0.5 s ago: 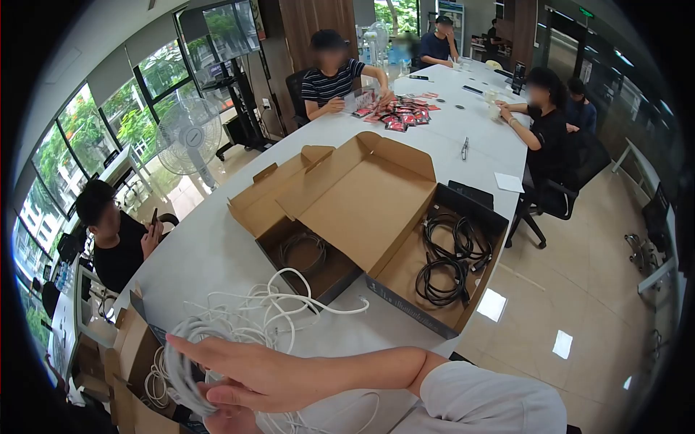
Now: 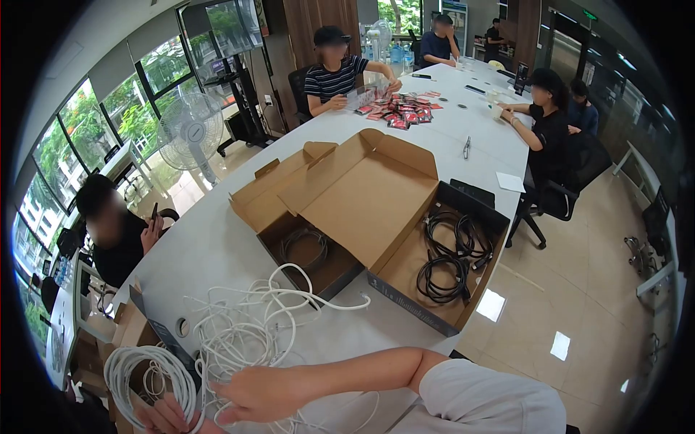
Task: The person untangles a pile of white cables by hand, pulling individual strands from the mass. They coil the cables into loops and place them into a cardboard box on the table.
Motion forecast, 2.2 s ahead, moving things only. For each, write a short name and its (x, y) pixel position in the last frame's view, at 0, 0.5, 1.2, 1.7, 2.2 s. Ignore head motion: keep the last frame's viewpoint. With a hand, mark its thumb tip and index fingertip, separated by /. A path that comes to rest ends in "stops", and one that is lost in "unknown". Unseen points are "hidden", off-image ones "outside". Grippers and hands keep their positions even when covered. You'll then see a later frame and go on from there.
coiled white cable: (152, 386) (163, 375) (153, 418) (146, 399) (145, 397)
left hand: (144, 427)/(160, 432) (143, 412)/(160, 420) unknown
right hand: (226, 417)/(226, 402) (209, 342)/(204, 353) (214, 341)/(210, 346) (225, 311)/(214, 316) (260, 298)/(259, 320)

